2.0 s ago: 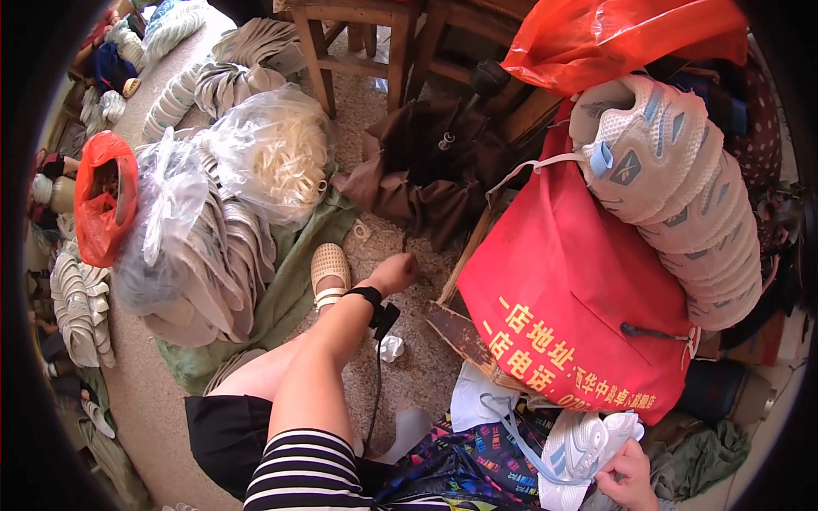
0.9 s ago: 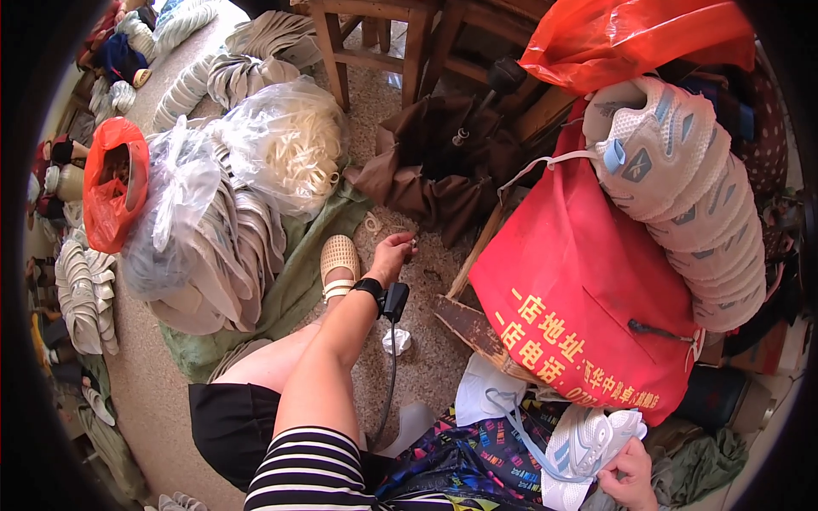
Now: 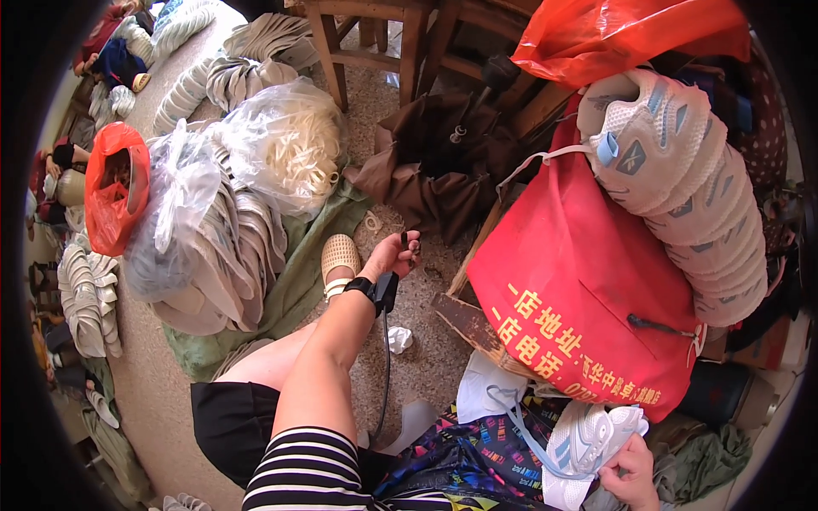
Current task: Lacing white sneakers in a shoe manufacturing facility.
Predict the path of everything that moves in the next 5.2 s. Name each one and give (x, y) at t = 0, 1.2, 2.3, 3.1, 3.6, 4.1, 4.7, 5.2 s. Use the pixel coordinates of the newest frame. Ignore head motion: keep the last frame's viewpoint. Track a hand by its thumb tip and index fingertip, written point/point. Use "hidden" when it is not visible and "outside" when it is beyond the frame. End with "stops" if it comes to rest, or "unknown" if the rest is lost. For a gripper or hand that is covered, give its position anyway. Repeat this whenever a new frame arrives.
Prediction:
small dark metal clip: (408, 245) (416, 260) (425, 270) (432, 264) (427, 256) (441, 261) (440, 246) (432, 244)
left hand: (407, 235)/(416, 233) (415, 250)/(424, 250) (420, 260)/(427, 252) (427, 249)/(433, 251) (414, 252)/(421, 244) (432, 262)/(432, 244) (434, 253)/(435, 237) (430, 251)/(424, 239)

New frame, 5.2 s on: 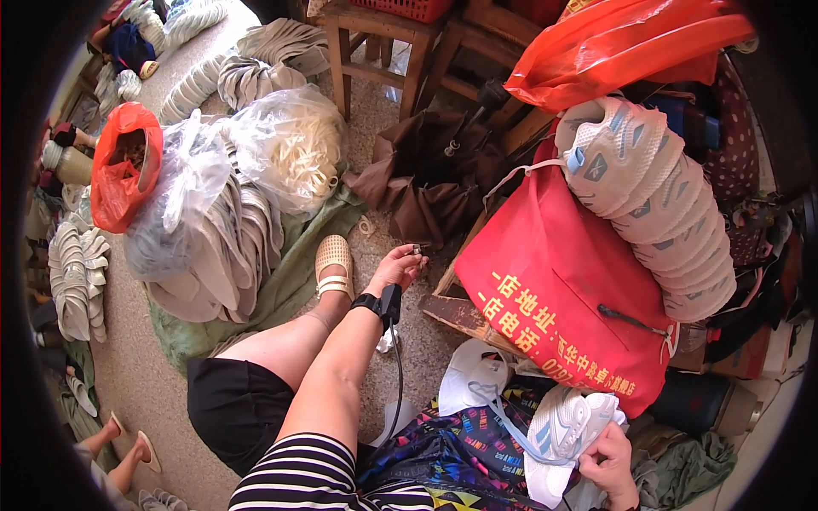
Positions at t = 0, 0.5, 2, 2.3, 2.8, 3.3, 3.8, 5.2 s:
white sneaker upper: (567, 434) (567, 433) (566, 440) (578, 453) (570, 452) (568, 446) (576, 462) (574, 458)
light blue shoelace: (518, 434) (517, 433) (537, 441) (561, 449) (566, 440) (569, 431) (587, 439) (681, 508)
small dark metal clip: (421, 250) (421, 246) (511, 384) hidden hidden hidden hidden hidden
left hand: (418, 256)/(413, 245) (412, 244)/(412, 239) (507, 380)/(510, 368) (568, 432)/(576, 424) (556, 447)/(556, 431) (549, 443)/(552, 432) (581, 446)/(576, 441) (557, 426)/(596, 420)
right hand: (582, 460)/(586, 458) (581, 458)/(584, 457) (575, 437)/(573, 441) (598, 421)/(585, 431) (572, 445)/(581, 438) (572, 440)/(580, 433) (596, 445)/(593, 433) unknown

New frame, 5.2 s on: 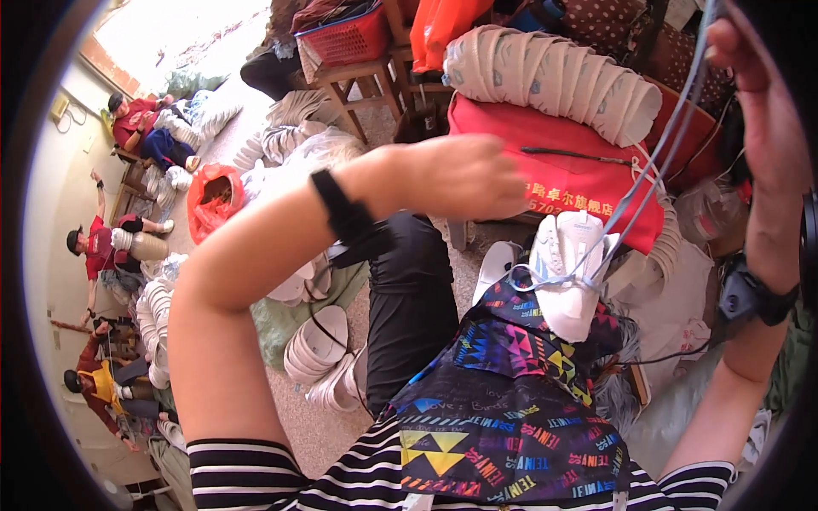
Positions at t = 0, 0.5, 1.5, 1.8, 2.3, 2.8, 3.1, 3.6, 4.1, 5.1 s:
light blue shoelace: (633, 204) (649, 180) (553, 277) (554, 280) (563, 279) (564, 266) (598, 226) (589, 201) (597, 191) (582, 278)
left hand: (488, 205)/(522, 196) (586, 235)/(597, 192) (530, 274)/(514, 284) (543, 307)/(528, 311) (522, 261)/(506, 273) (525, 172)/(526, 194) (595, 89)/(583, 111) (593, 30)/(603, 60) (585, 15)/(624, 45) (309, 126)/(318, 122)
right hand: (703, 27)/(699, 22) (710, 23)/(704, 26) (582, 319)/(590, 308) (591, 318)/(593, 314) (618, 314)/(615, 317) (573, 354)/(573, 330) (569, 362)/(567, 339) (578, 313)/(583, 304) (562, 297)/(566, 292) (723, 217)/(718, 239)

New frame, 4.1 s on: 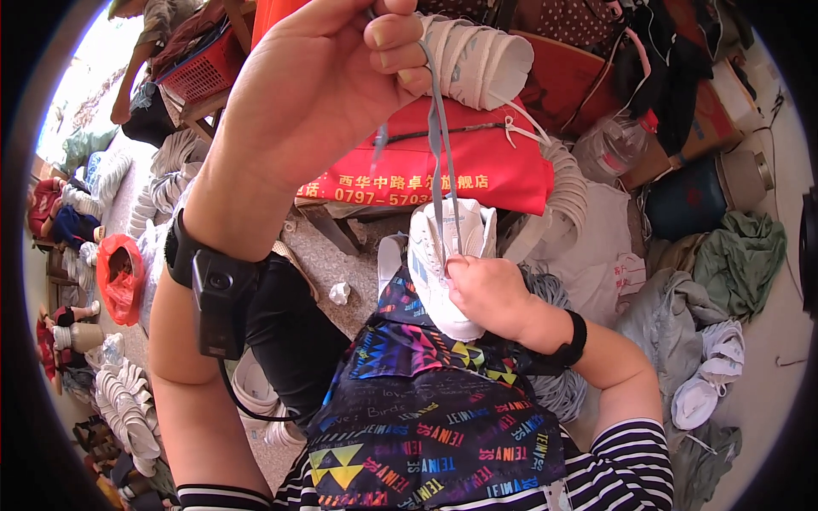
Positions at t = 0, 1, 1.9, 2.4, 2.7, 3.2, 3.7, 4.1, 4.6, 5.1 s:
light blue shoelace: (442, 172) (458, 267) stops
left hand: outside (167, 183)/(173, 176) (294, 223)/(306, 224) (429, 264)/(432, 278) (430, 274)/(430, 291) (433, 270)/(429, 289) (432, 274)/(420, 282) (433, 274)/(428, 266) (433, 267)/(424, 259) (452, 251)/(444, 253)
right hand: (453, 284)/(456, 277) (622, 155)/(620, 180) (604, 222)/(596, 223) (491, 265)/(488, 269) (497, 259)/(493, 262) (488, 270)/(491, 280) (489, 272)/(496, 263) (491, 270)/(483, 248) (467, 259)/(473, 257) (474, 268)/(475, 263)

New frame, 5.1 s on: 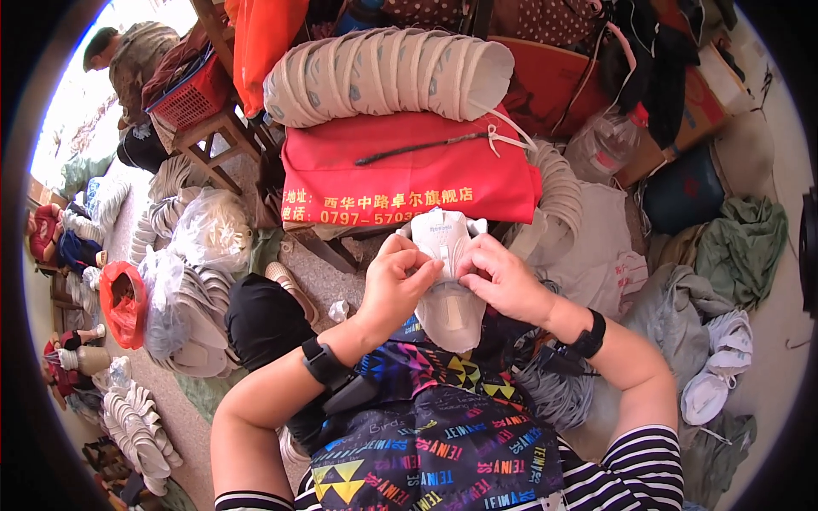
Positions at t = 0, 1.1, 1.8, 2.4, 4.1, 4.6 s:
light blue shoelace: (449, 285) (442, 248) (473, 211) (448, 259) (442, 273) (444, 275)
left hand: (442, 267)/(434, 270) (419, 179)/(440, 211) (418, 146)/(459, 223) (439, 154)/(472, 186) (225, 200)/(234, 192) (183, 236)/(187, 231)
right hand: (465, 282)/(466, 278) (513, 257)/(513, 238) (486, 282)/(490, 273) (438, 300)/(449, 285) (573, 160)/(563, 154) (543, 221)/(535, 218)

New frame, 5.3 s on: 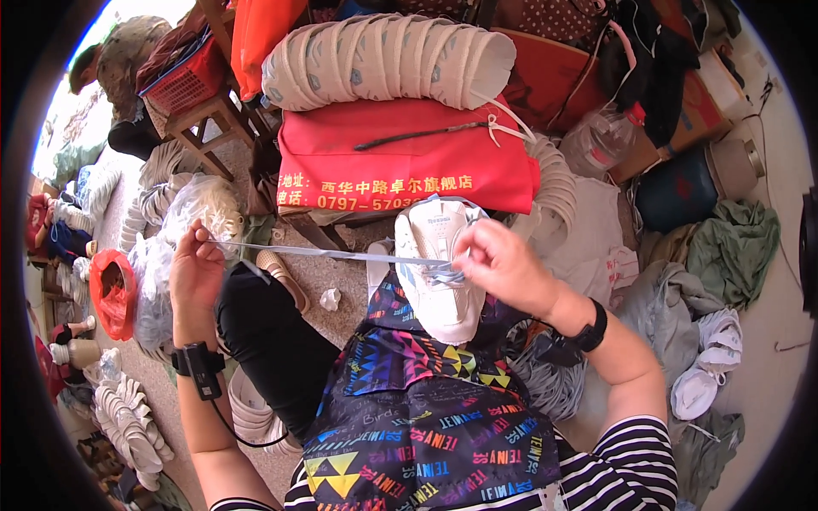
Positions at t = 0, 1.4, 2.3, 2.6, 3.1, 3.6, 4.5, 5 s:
light blue shoelace: (422, 262) (444, 270) (441, 273) (446, 271) (443, 270) (439, 256) (458, 248) (461, 251)
left hand: (190, 228)/(197, 221) (400, 251)/(408, 259) (414, 272)/(413, 284) (418, 262)/(424, 246) (421, 269)/(417, 261) (434, 182)/(451, 204) (493, 156)/(509, 200) (523, 142)/(543, 194)
right hand: (462, 263)/(466, 255) (487, 248)/(479, 252) (476, 260)/(482, 262) (475, 253)/(472, 235) (461, 259)/(466, 255) (464, 207)/(456, 225) (473, 276)/(478, 263) (475, 257)/(483, 250)

